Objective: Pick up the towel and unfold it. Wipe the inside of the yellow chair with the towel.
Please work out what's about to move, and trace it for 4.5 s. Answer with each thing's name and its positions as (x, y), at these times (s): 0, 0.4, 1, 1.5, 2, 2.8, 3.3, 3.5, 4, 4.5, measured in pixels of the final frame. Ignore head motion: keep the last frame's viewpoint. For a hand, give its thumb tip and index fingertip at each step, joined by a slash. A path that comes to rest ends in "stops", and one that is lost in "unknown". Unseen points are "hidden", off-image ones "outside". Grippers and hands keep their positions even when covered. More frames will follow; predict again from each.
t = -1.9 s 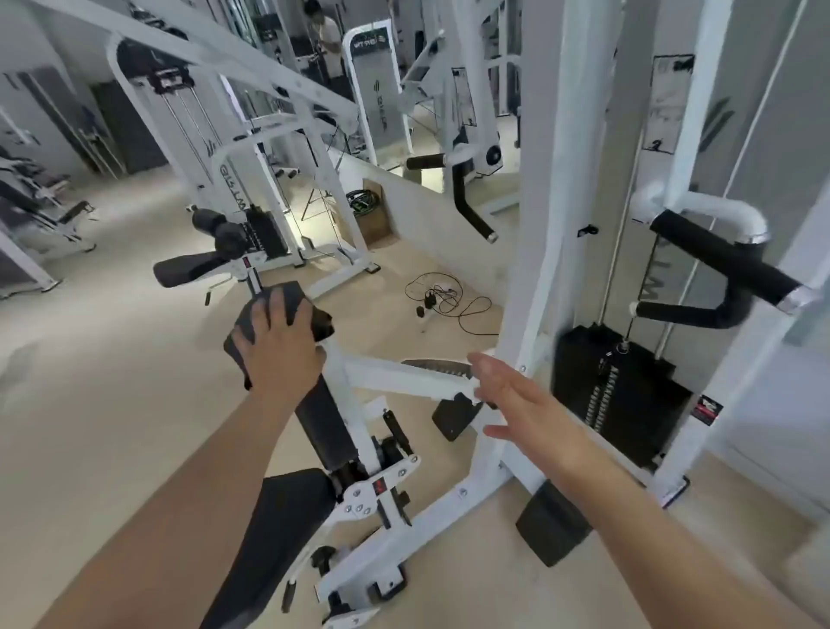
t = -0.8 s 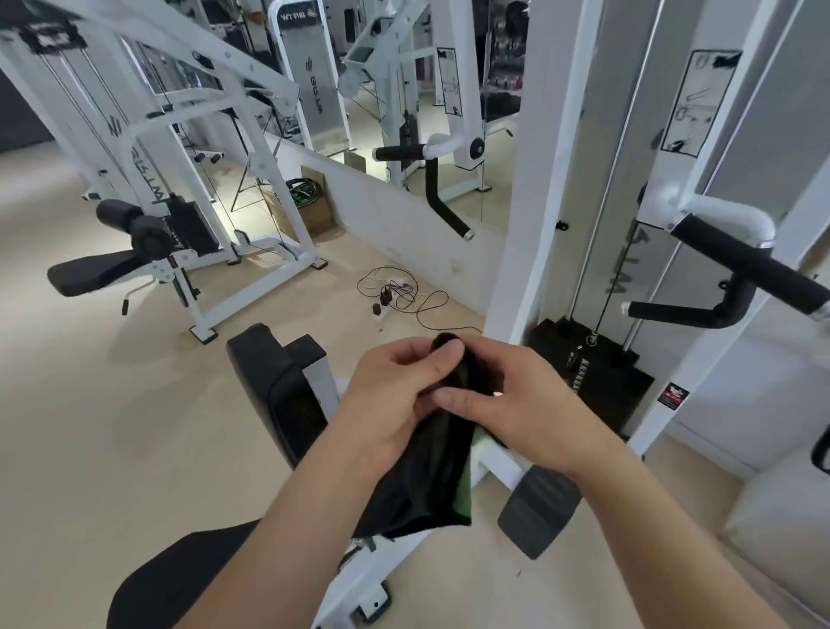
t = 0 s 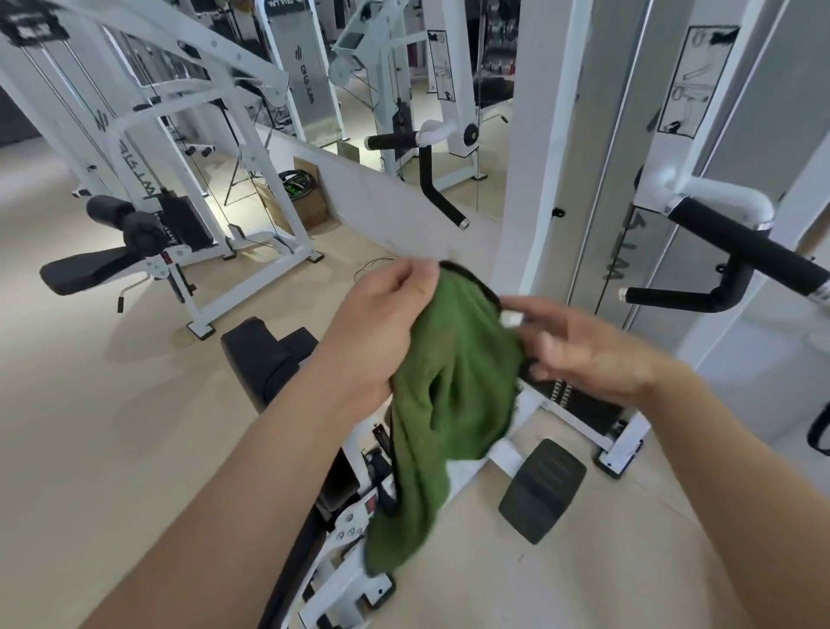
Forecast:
dark gray and green towel: (447, 396) (429, 379) (599, 489) (670, 468) outside outside hidden hidden hidden outside
left hand: (435, 264)/(458, 289) (473, 267)/(506, 157) (506, 411)/(503, 443) (620, 500)/(616, 503) (771, 377)/(782, 391) outside unknown
right hand: (520, 350)/(480, 309) (395, 399)/(451, 341) (579, 350)/(578, 354) (751, 410)/(696, 406) outside unknown

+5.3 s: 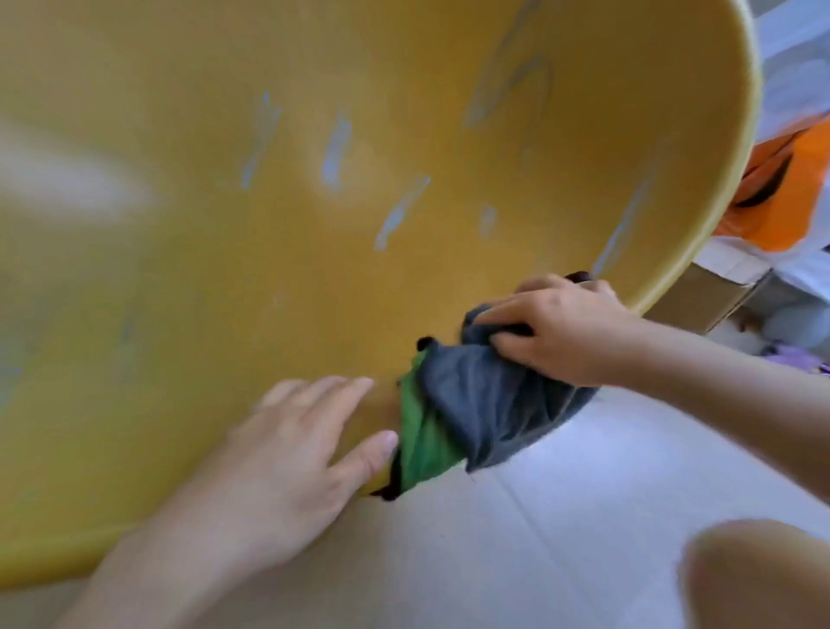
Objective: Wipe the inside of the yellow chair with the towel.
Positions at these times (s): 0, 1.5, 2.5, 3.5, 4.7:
dark gray and green towel: (490, 392) (413, 459) (385, 386) outside outside
left hand: (388, 441)/(385, 367) (307, 584)/(275, 556) (271, 602)/outside outside outside
right hand: (488, 326)/(460, 315) (335, 428)/(282, 388) (312, 357)/(279, 326) outside outside

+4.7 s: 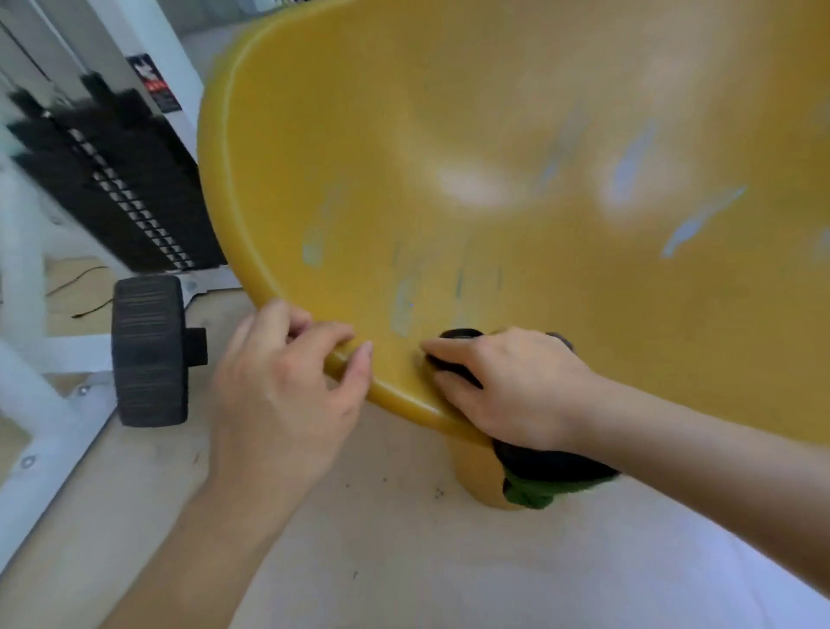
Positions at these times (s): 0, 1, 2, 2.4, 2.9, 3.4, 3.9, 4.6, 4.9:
dark gray and green towel: (534, 428) (474, 392) (580, 405) (610, 395) (586, 407) (622, 390) (647, 380) (499, 401) (522, 350)
left hand: (363, 350)/(342, 339) (280, 257)/(194, 189) (330, 307)/(332, 288) (349, 337)/(352, 353) (345, 347)/(349, 368) (393, 454)/(379, 401) (388, 492)/(371, 459) (409, 404)/(357, 433) (401, 409)/(354, 432)
right hand: (432, 360)/(429, 347) (406, 360)/(359, 355) (496, 333)/(462, 317) (530, 350)/(494, 329) (504, 348)/(474, 334) (553, 356)/(547, 329) (568, 319)/(564, 299) (424, 390)/(387, 355) (463, 300)/(442, 275)

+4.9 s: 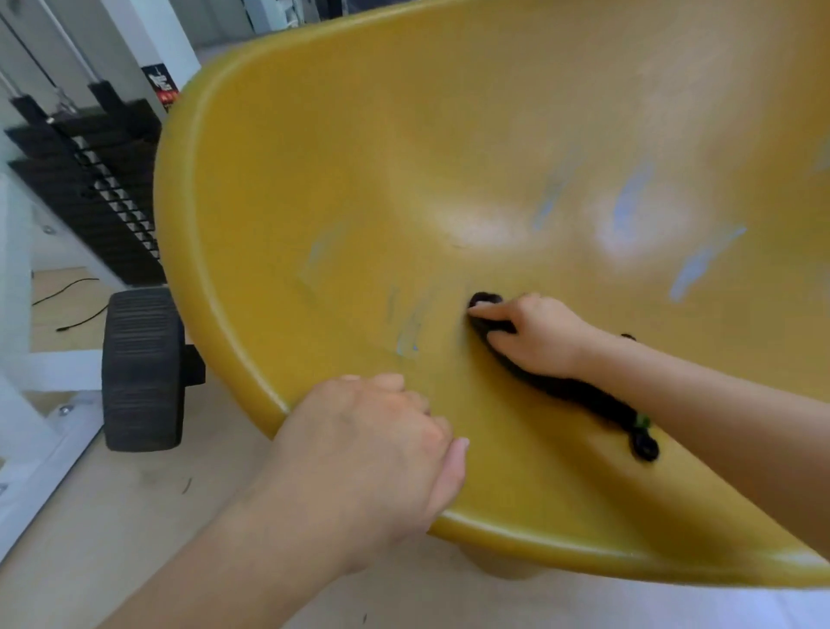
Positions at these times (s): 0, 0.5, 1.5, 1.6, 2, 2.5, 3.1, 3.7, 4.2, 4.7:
dark gray and green towel: (558, 374) (547, 389) (529, 336) (536, 330) (501, 349) (489, 369) (491, 333) (436, 334) (428, 325) (517, 341)
left hand: (458, 441)/(402, 466) (371, 360)/(320, 387) (321, 339)/(316, 357) (321, 340)/(305, 364) (318, 338)/(304, 368) (307, 326)/(295, 363) (299, 323)/(288, 363) (321, 343)/(311, 364) (311, 341)/(301, 369) (372, 294)/(387, 290)
right hand: (495, 320)/(471, 294) (442, 385)/(403, 344) (482, 276)/(476, 260) (474, 267)/(485, 259) (513, 394)/(489, 293) (426, 428)/(405, 401) (397, 284)/(405, 284) (333, 332)/(329, 348) (318, 301)/(296, 242) (480, 306)/(466, 270)

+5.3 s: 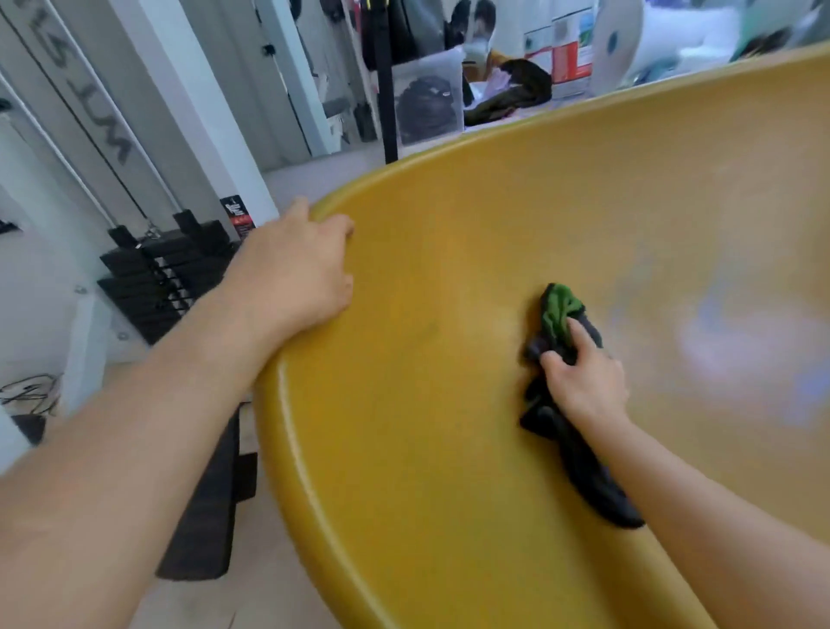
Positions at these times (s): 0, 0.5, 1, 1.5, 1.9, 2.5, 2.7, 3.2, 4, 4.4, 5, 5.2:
dark gray and green towel: (571, 402) (503, 411) (490, 354) (513, 371) (606, 429) (548, 394) (535, 362) (499, 305) (467, 303) (508, 329) (551, 358) (654, 321)
left hand: (338, 268)/(348, 230) (325, 260)/(335, 238) (310, 271)/(336, 238) (399, 220)/(374, 171) (385, 230)/(357, 163) (412, 214)/(405, 147) (418, 221)/(406, 146) (419, 219)/(401, 145) (411, 212)/(399, 156) (416, 212)/(399, 154) (425, 228)/(406, 149) (438, 231)/(432, 161)
right hand: (549, 354)/(568, 318) (472, 351)/(486, 323) (466, 330)/(469, 287) (510, 324)/(524, 305) (600, 372)/(614, 365) (503, 326)/(499, 307) (477, 324)/(458, 317) (439, 305)/(420, 262) (405, 289)/(400, 248) (454, 326)/(450, 284) (514, 363)/(488, 323) (594, 294)/(605, 251)

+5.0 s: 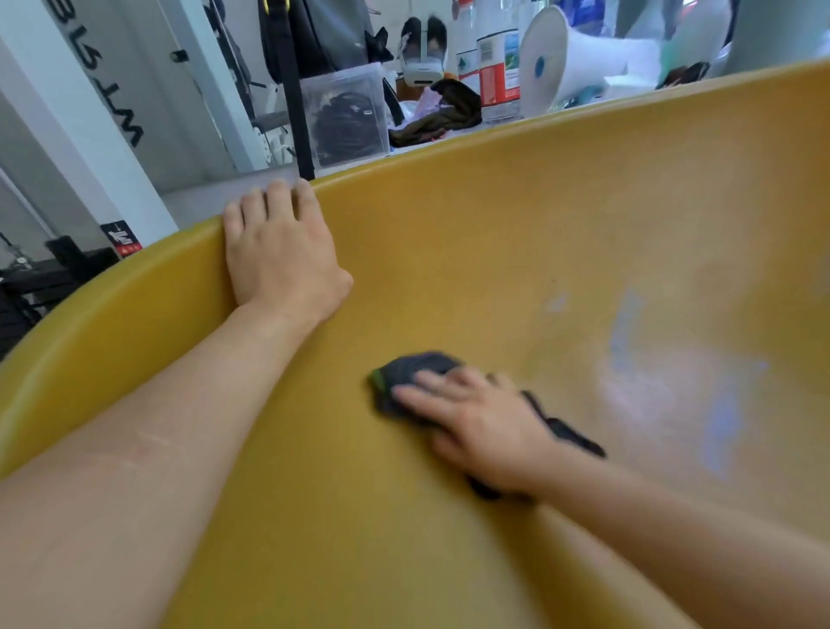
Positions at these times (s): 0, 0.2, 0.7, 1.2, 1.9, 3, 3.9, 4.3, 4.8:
dark gray and green towel: (477, 421) (591, 370) (521, 428) (555, 469) (825, 483) outside outside (759, 468) (761, 545)
left hand: (327, 269)/(296, 177) (343, 273)/(330, 191) (412, 365)/(404, 286) (410, 375)/(417, 324) (503, 427)/(499, 370) outside outside outside outside
right hand: (437, 428)/(405, 381) (528, 339)/(537, 290) (447, 429)/(430, 373) (492, 484)/(450, 429) (735, 432)/(731, 382) outside outside outside outside

